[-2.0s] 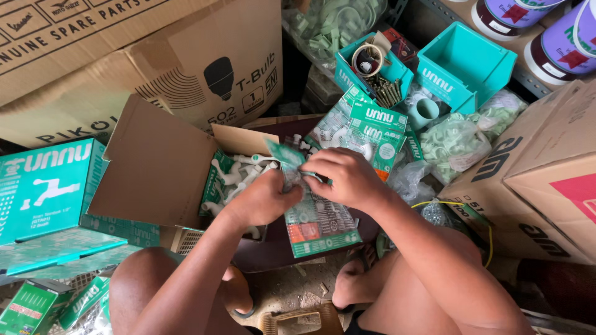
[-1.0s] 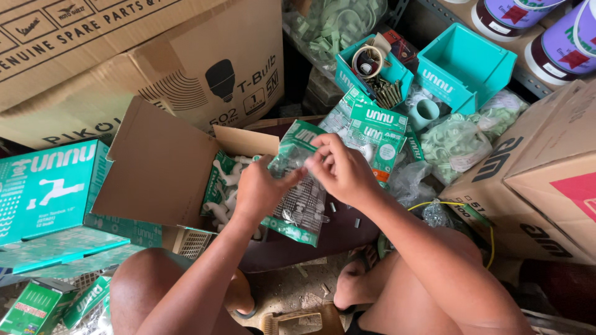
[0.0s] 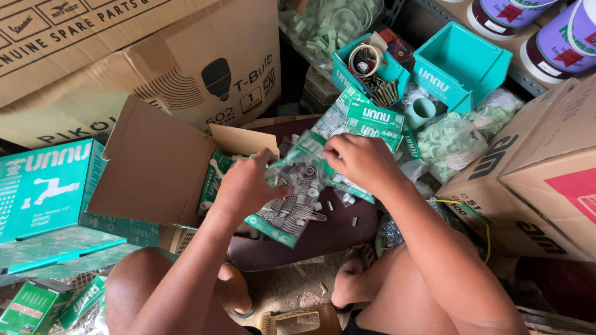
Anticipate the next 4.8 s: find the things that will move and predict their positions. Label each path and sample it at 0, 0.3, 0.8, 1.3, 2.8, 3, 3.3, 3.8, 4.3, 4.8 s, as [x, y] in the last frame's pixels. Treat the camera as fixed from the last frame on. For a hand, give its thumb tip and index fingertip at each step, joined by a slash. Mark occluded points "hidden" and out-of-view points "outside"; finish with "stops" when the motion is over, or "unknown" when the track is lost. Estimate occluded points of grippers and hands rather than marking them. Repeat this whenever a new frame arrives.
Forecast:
green and clear UNNU packaging bag: [294, 191] [292, 178] [283, 183] [272, 185] [210, 172] [217, 182] [219, 183] [218, 183] [226, 190] [226, 188]
white plastic faucet: hidden hidden hidden hidden hidden hidden hidden hidden [287, 152] [286, 176]
left hand: [293, 192]/[272, 166] [294, 178]/[269, 157] [283, 179]/[260, 149] [279, 165]/[267, 153] [202, 146]/[186, 138] [203, 156]/[178, 117] [217, 166]/[199, 131] [220, 158]/[202, 138] [228, 162]/[214, 146] [301, 187]/[298, 176]
right hand: [331, 151]/[333, 152] [310, 177]/[321, 163] [324, 152]/[326, 151] [313, 163]/[308, 162] [260, 190]/[260, 179] [258, 183]/[262, 172] [260, 182]/[266, 174] [265, 166]/[264, 165] [293, 132]/[286, 128] [301, 148]/[292, 144]

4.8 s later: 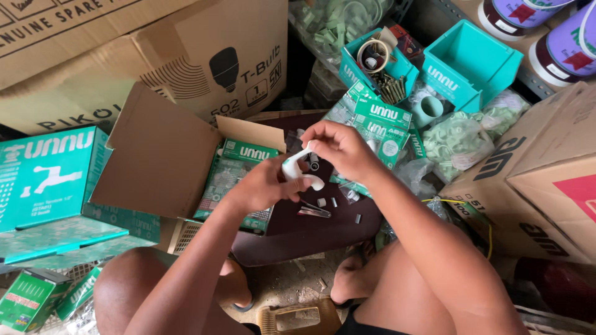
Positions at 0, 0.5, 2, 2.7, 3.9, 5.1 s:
green and clear UNNU packaging bag: [237, 184] [237, 184] [237, 184] [237, 184] [237, 184] [252, 184]
white plastic faucet: [296, 170] [264, 144] [294, 156] [291, 155] [287, 153] [338, 176]
small white faucet nozzle: [321, 202] [321, 202] [334, 160] [330, 157] [329, 153] [346, 144]
left hand: [312, 183]/[307, 171] [281, 145]/[277, 149] [309, 162]/[305, 163] [307, 157]/[305, 159] [303, 156]/[300, 156] [243, 159]/[239, 157]
right hand: [312, 143]/[303, 138] [329, 201]/[320, 198] [337, 153]/[323, 171] [324, 167]/[325, 153] [324, 158]/[323, 146] [331, 146]/[323, 151]

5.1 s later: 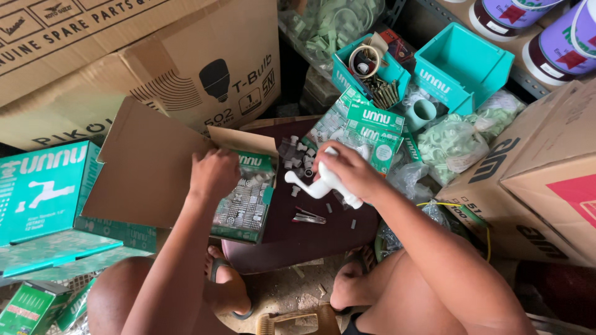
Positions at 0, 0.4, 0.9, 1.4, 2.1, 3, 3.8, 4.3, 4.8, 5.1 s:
green and clear UNNU packaging bag: [242, 194] [250, 170] [280, 169] [294, 168] [288, 167] [300, 184] [271, 184] [281, 190] [283, 189] [276, 189]
white plastic faucet: [326, 183] [321, 202] [328, 185] [339, 177] [327, 184] [308, 195] [279, 191] [284, 198] [287, 199] [281, 197]
small white faucet nozzle: [332, 152] [314, 176] [330, 154] [341, 147] [332, 154] hidden hidden hidden hidden hidden
small white threaded fitting: hidden hidden hidden hidden hidden hidden [308, 173] [308, 170] [307, 167] [323, 175]
left hand: [236, 168]/[232, 166] [249, 160]/[246, 159] [253, 157]/[254, 150] [269, 158]/[263, 123] [290, 171]/[286, 160] [288, 174]/[289, 170] [251, 177]/[253, 163] [264, 180]/[261, 172] [263, 178]/[261, 178] [260, 180]/[254, 179]
right hand: [318, 154]/[311, 159] [293, 191]/[302, 164] [309, 155]/[312, 147] [324, 153]/[328, 138] [322, 165]/[320, 152] [298, 164]/[311, 152] [313, 169]/[315, 164] [311, 180]/[311, 172] [312, 175]/[309, 163] [324, 182]/[324, 172]

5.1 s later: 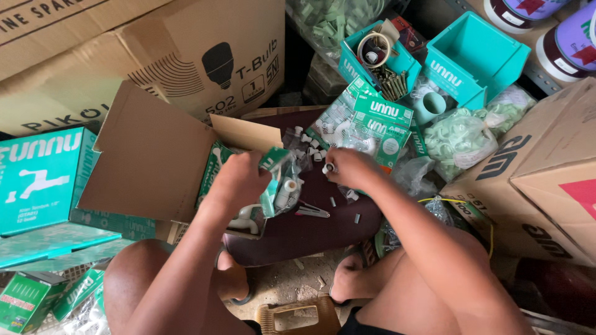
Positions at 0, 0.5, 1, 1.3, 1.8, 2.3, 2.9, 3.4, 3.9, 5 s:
green and clear UNNU packaging bag: [280, 182] [273, 174] [275, 171] [284, 180] [290, 178] [299, 177] [295, 179] [294, 168] [314, 142] [313, 145]
white plastic faucet: [285, 191] [281, 181] [280, 179] [287, 187] [293, 185] [300, 187] [295, 188] [305, 185] [319, 164] [317, 168]
small white threaded fitting: [328, 168] [322, 173] [316, 178] stops
small white part in clear wrapper: [351, 195] [351, 195] [351, 195] [351, 195] [350, 195] [320, 171] hidden hidden hidden hidden
left hand: [264, 173]/[257, 171] [251, 166]/[246, 169] [252, 165]/[251, 164] [266, 174]/[262, 174] [275, 170]/[273, 168] [281, 170]/[276, 172] [287, 159]/[284, 176] [251, 130]/[254, 148] [300, 135]/[301, 139] [272, 132]/[278, 128]
right hand: [329, 176]/[329, 166] [309, 167]/[307, 166] [320, 148]/[314, 139] [331, 148]/[330, 131] [342, 183]/[344, 179] [323, 176]/[322, 167] [323, 182]/[320, 159] [327, 158]/[324, 153] [354, 129]/[352, 125] [358, 122]/[360, 102]

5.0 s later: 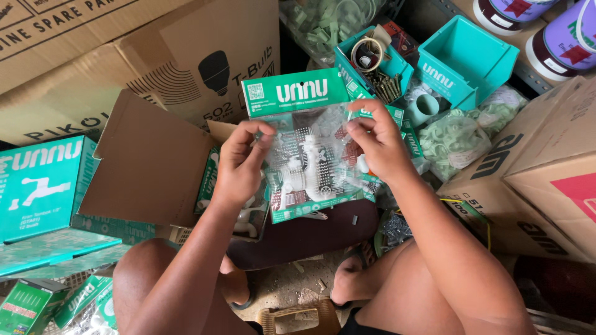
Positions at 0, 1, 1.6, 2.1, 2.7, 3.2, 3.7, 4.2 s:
green and clear UNNU packaging bag: [307, 147] [291, 139] [299, 144] [309, 143] [352, 128] [369, 130] stops
white plastic faucet: [311, 169] [292, 161] [299, 164] [314, 155] [355, 137] [365, 141] [360, 140] [358, 143]
left hand: [266, 135]/[272, 131] [248, 128]/[253, 128] [260, 130]/[270, 126] [261, 127]/[274, 125] [244, 119]/[247, 110] [230, 133]/[231, 127] [211, 173]/[207, 180] [220, 182]/[219, 187]
right hand: [350, 124]/[352, 104] [342, 130]/[337, 128] [328, 140]/[329, 131] [350, 124]/[344, 125] [377, 113]/[375, 113] [395, 120]/[395, 121] [386, 120]/[403, 111] [364, 131]/[373, 122]

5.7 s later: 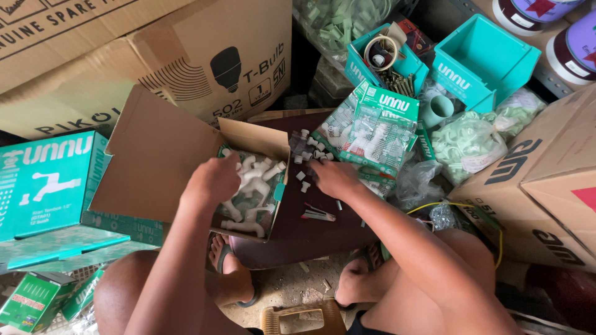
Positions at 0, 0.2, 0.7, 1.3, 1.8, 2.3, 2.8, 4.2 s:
white plastic faucet: [247, 168] [249, 166] [244, 150] [272, 150] [300, 159] [304, 160] [296, 158] [297, 163]
small white faucet nozzle: [301, 175] [300, 176] [300, 177] [321, 138] [322, 150] [328, 156] stops
left hand: [233, 176]/[234, 167] [240, 162]/[234, 158] [244, 125]/[258, 142] [283, 141]/[274, 145] [305, 148]/[296, 152] [313, 161]/[298, 155] [309, 157]/[295, 152] [314, 160]/[299, 155]
right hand: [315, 179]/[312, 167] [299, 187]/[304, 177] [303, 186]/[305, 181] [323, 148]/[322, 131] [321, 153]/[321, 138] [338, 137]/[326, 171] [325, 154]/[323, 151] [321, 160]/[320, 149]

